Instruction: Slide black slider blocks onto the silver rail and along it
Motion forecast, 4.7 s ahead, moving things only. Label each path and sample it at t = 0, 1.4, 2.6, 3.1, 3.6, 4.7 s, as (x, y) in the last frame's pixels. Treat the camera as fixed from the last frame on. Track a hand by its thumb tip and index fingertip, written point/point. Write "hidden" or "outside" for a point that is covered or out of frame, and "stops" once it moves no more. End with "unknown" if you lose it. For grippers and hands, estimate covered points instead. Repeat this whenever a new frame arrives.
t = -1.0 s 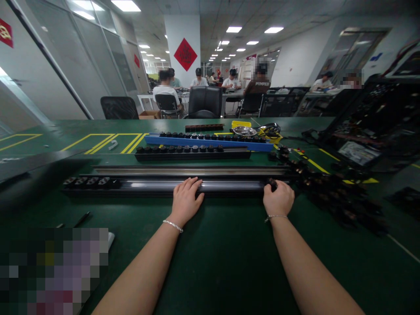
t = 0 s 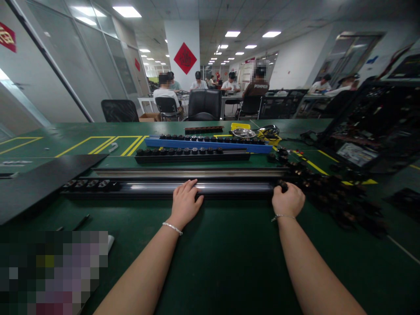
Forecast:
black slider block: (283, 186) (295, 187) (312, 188) (341, 204) (383, 226) hidden
left hand: (201, 196)/(201, 194) (201, 196)/(201, 194) (201, 196)/(200, 194) (201, 195)/(201, 193) (201, 195)/(201, 192) (117, 180)/(109, 181)
right hand: (279, 188)/(281, 184) (291, 187)/(294, 184) (304, 188)/(311, 186) unknown

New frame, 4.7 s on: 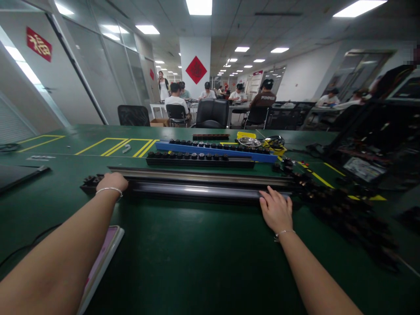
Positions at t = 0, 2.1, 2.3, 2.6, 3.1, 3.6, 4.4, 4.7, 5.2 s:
black slider block: hidden hidden (135, 181) (138, 182) (149, 184) (150, 185) (155, 185) (155, 185) (159, 185)

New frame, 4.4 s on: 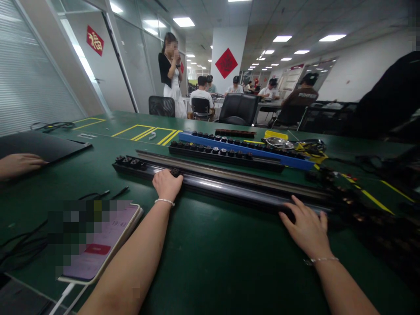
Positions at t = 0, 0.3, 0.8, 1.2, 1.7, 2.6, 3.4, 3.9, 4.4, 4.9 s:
black slider block: (175, 173) (176, 173) (180, 174) (182, 174) (184, 175) (188, 176) (192, 177) (194, 177) (197, 178) (199, 179)
left hand: (179, 176)/(171, 174) (180, 176)/(172, 174) (183, 177)/(176, 175) (186, 178)/(178, 175) (189, 178)/(181, 176) (192, 179)/(185, 177) (196, 179)/(188, 178) (199, 179)/(191, 178) (202, 180)/(194, 179) (203, 181)/(195, 179)

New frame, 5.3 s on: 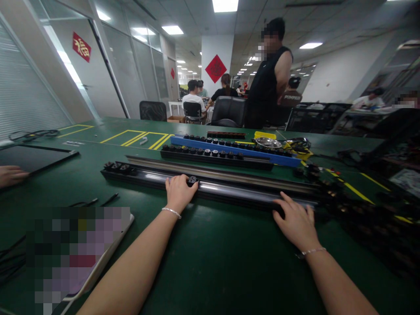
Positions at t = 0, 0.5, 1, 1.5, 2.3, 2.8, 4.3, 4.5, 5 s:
black slider block: (192, 181) (195, 182) (199, 183) (203, 183) (207, 184) (210, 186) (221, 187) (221, 188) (225, 188)
left hand: (196, 183)/(189, 183) (198, 183)/(191, 182) (200, 185)/(196, 182) (200, 184)/(199, 182) (199, 187)/(201, 185) (202, 190)/(205, 186) (209, 199)/(215, 189) (210, 199)/(215, 190) (212, 203)/(219, 191)

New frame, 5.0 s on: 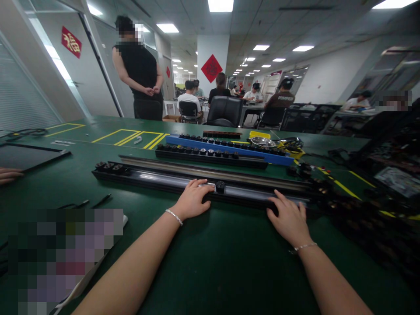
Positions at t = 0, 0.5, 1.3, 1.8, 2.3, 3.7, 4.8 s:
black slider block: (220, 187) (223, 187) (226, 187) (226, 187) (229, 187) (237, 189) (242, 189)
right hand: (269, 207)/(267, 201) (241, 200)/(241, 188) (225, 189)/(228, 184) (225, 189)/(228, 184) (227, 189)/(231, 184) (235, 190)/(240, 186) (240, 191)/(245, 187)

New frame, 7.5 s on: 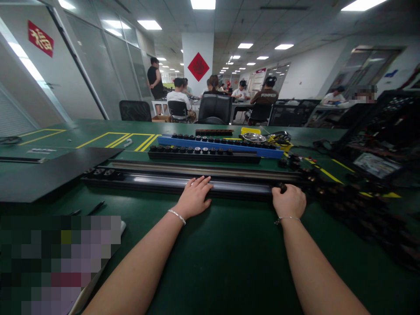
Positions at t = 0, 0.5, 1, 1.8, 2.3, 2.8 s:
black slider block: (282, 188) (292, 188) (305, 192) (320, 195) (330, 202) (341, 211)
right hand: (279, 189)/(282, 187) (288, 189)/(290, 188) (300, 191)/(300, 190) (314, 192)/(317, 191) unknown

